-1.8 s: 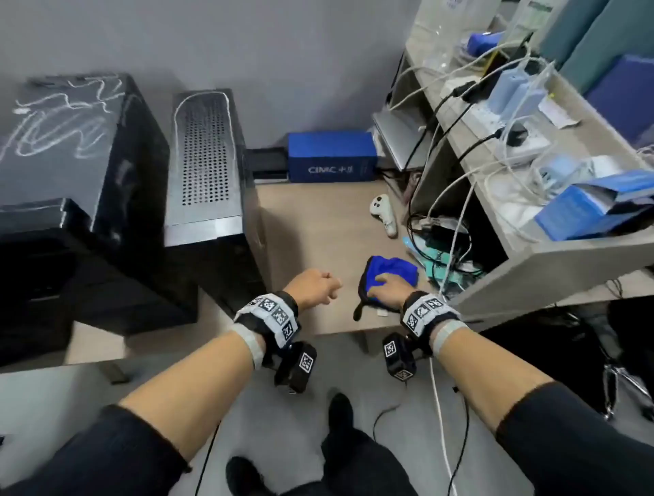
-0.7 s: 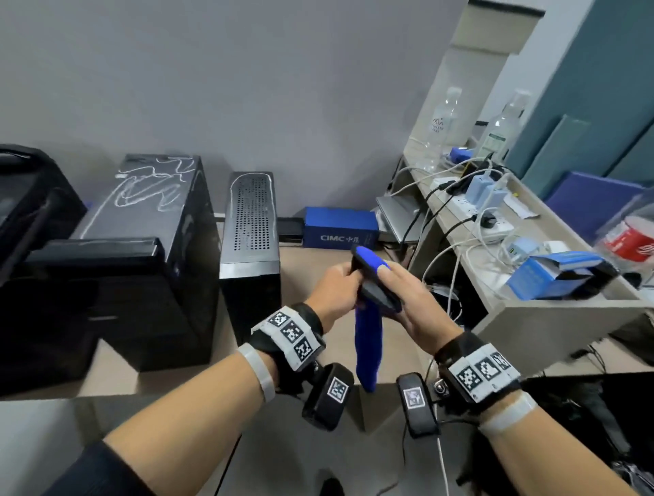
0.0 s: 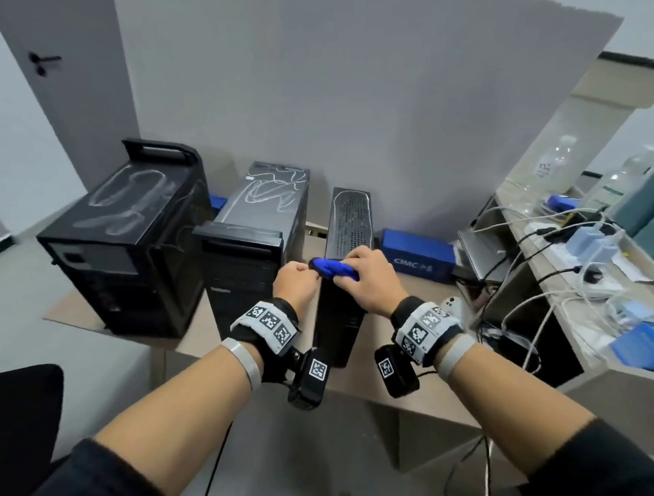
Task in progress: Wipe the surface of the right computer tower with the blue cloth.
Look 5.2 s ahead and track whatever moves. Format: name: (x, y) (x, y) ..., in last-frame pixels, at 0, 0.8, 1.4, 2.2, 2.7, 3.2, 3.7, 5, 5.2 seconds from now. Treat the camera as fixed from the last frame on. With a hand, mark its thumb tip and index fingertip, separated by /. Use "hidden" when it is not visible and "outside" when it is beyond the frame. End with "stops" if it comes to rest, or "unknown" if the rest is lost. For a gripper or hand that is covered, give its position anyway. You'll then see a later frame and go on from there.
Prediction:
blue and gray cloth: (333, 269) (352, 240) (358, 236) (374, 237) (361, 198) (360, 224) (369, 213) (369, 197) (376, 205)
slim black computer tower: (345, 276) (345, 276) (351, 269) (364, 266) (359, 262) (366, 260) (357, 272) (360, 264) (357, 266)
left hand: (319, 273)/(318, 275) (331, 269)/(320, 264) (375, 270)/(325, 254) (376, 287)/(329, 230) (382, 285)/(325, 231) (378, 279)/(312, 221) (379, 278)/(323, 221) (372, 264)/(342, 228) (362, 245)/(329, 223)
right hand: (336, 274)/(338, 271) (351, 247)/(353, 240) (362, 250)/(356, 233) (377, 249)/(370, 229) (364, 205)/(366, 192) (343, 258)/(325, 244) (346, 251)/(330, 235) (368, 203)/(367, 198) (365, 220)/(359, 207)

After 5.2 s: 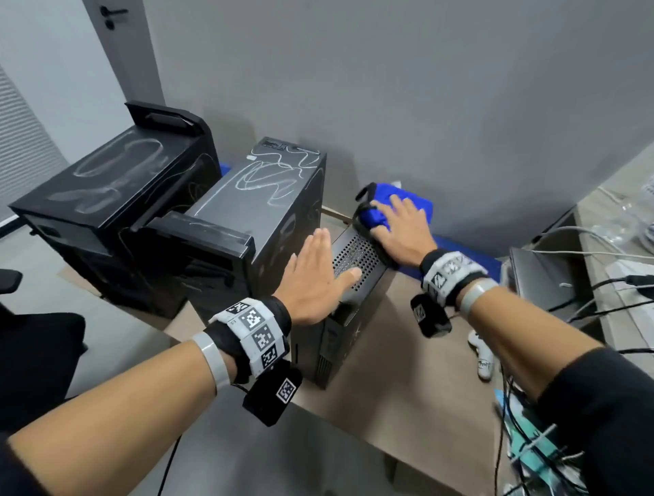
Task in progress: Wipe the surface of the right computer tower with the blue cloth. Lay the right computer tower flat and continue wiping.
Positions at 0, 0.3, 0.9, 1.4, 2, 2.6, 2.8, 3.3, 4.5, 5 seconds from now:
blue and gray cloth: (393, 210) (349, 267) (387, 207) (384, 215) (341, 284) (352, 277) (350, 277) (361, 355) (461, 464) (478, 450)
slim black computer tower: (350, 286) (366, 276) (360, 281) (360, 289) (369, 284) (363, 283) (362, 284) (365, 288) (400, 348) (395, 357)
left hand: (353, 267)/(321, 229) (328, 221)/(297, 212) (341, 237)/(322, 223) (357, 245)/(322, 223) (349, 221)/(333, 242) (374, 281)/(323, 237) (368, 282)/(322, 245) (383, 304)/(325, 236) (362, 333)/(352, 316) (327, 315)/(329, 339)
right hand: (373, 228)/(374, 207) (327, 295)/(324, 277) (389, 204)/(390, 201) (374, 229)/(374, 216) (310, 304)/(311, 270) (325, 325)/(312, 296) (325, 330)/(319, 296) (372, 376)/(358, 378) (456, 444)/(448, 445) (471, 423)/(469, 433)

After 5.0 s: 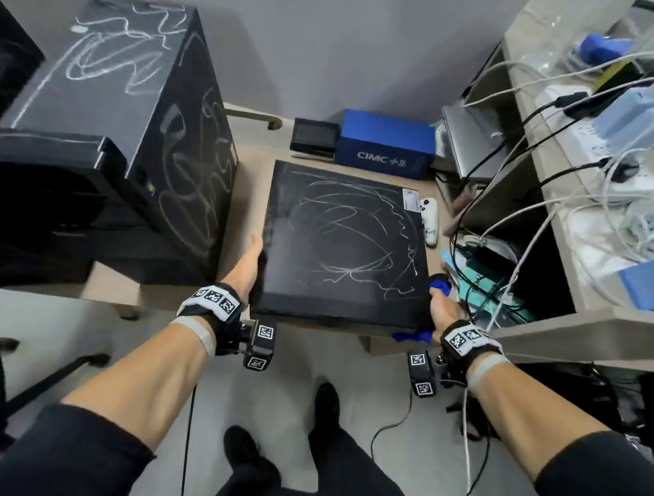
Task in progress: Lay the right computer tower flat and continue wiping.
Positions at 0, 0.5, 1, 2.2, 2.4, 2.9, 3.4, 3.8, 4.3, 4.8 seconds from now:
blue and gray cloth: (433, 305) (435, 300) (442, 295) (268, 296) (349, 308) (379, 281) (353, 288) (328, 248) (298, 248) (346, 224)
slim black computer tower: (345, 248) (341, 246) (333, 250) (334, 250) (333, 247) (332, 247) (337, 245) (337, 246) (339, 245) (342, 258)
left hand: (261, 224)/(274, 250) (256, 240)/(265, 269) (248, 235)/(258, 259) (245, 278)/(254, 277) (257, 262)/(260, 259) (260, 231)/(250, 252) (264, 208)/(255, 234) (257, 198)/(269, 227) (233, 205)/(277, 236) (266, 204)/(259, 242)
right hand: (425, 285)/(424, 294) (437, 285)/(438, 301) (462, 284)/(461, 304) (268, 320)/(270, 312) (350, 308)/(354, 303) (357, 257)/(375, 231) (331, 309)/(331, 270) (296, 247)/(303, 211) (270, 251)/(258, 219) (334, 203)/(342, 179)

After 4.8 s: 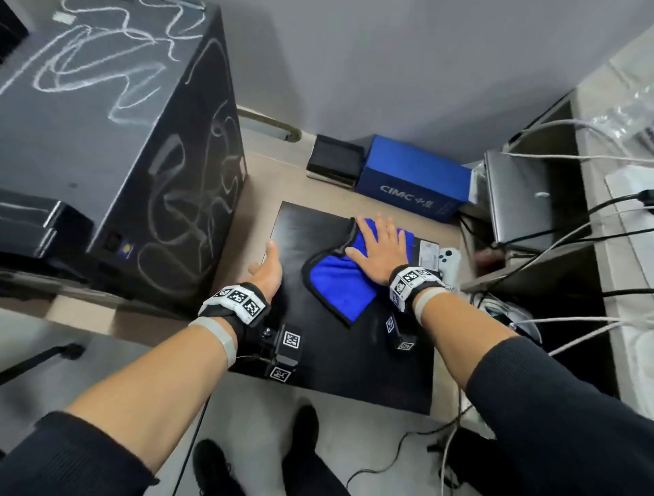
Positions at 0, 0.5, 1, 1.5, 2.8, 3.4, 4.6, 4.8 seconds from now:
blue and gray cloth: (358, 271) (386, 332) (384, 264) (328, 255) (328, 272) (351, 312) (359, 312) (366, 309)
slim black computer tower: (347, 307) (337, 302) (342, 303) (345, 303) (360, 304) (358, 305) (357, 323) (357, 323)
left hand: (271, 240)/(258, 271) (284, 238)/(259, 264) (295, 209)/(269, 225) (262, 202)/(292, 228) (278, 238)/(281, 252) (311, 277)/(300, 259) (302, 262)/(305, 262) (322, 237)/(322, 230)
right hand: (348, 247)/(361, 218) (376, 324)/(410, 300) (359, 233)/(376, 217) (303, 247)/(304, 215) (301, 271)/(307, 236) (366, 345)/(351, 319) (426, 311)/(430, 311) (447, 305)/(453, 290)

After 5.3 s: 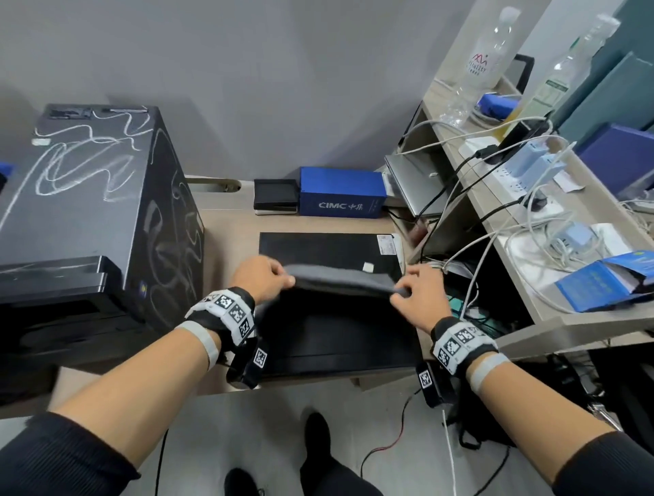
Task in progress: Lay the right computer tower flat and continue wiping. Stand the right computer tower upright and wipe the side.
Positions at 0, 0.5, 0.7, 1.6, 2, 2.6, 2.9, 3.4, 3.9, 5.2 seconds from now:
blue and gray cloth: (340, 280) (330, 311) (327, 279) (365, 295) (377, 261) (372, 332) (324, 342) (406, 337) (409, 357) (368, 362)
slim black computer tower: (335, 305) (331, 293) (330, 296) (332, 297) (332, 296) (333, 301) (333, 304) (331, 303) (328, 305) (314, 261)
left hand: (293, 281)/(286, 286) (278, 293)/(264, 292) (262, 284)/(259, 292) (302, 290)/(251, 278) (305, 302)/(250, 279) (294, 300)/(248, 296) (288, 322)/(245, 325) (260, 337)/(231, 360) (251, 350)/(244, 369) (308, 276)/(237, 276)
right hand: (390, 296)/(393, 298) (322, 336)/(299, 318) (310, 293)/(302, 269) (348, 307)/(351, 277) (360, 267)/(367, 242) (381, 367)/(370, 349) (343, 374)/(327, 362) (406, 340)/(412, 322) (409, 344)/(418, 341) (373, 326)/(376, 331)

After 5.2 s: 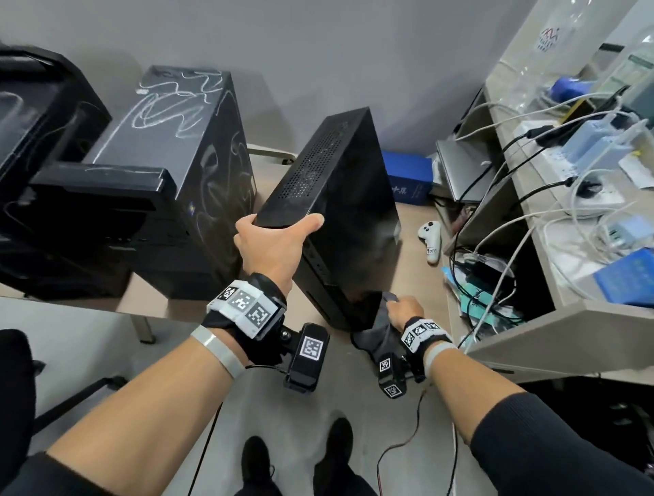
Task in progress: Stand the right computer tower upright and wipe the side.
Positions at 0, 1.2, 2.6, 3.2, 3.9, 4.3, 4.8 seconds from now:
blue and gray cloth: (380, 332) (444, 250) (331, 242) (279, 276) (272, 268) (270, 272) (322, 258)
slim black computer tower: (337, 217) (388, 236) (384, 235) (360, 241) (351, 266) (339, 261) (347, 249)
left hand: (321, 213)/(264, 212) (344, 210)/(350, 226) (333, 244)/(359, 250) (276, 258)/(287, 270) (270, 264)/(266, 274) (268, 270)/(266, 282) (316, 231)/(315, 232)
right hand: (390, 299)/(393, 306) (461, 208)/(466, 222) (349, 210)/(432, 188) (388, 223)/(415, 213) (391, 293)/(383, 302) (401, 266)/(398, 286) (321, 264)/(320, 260)

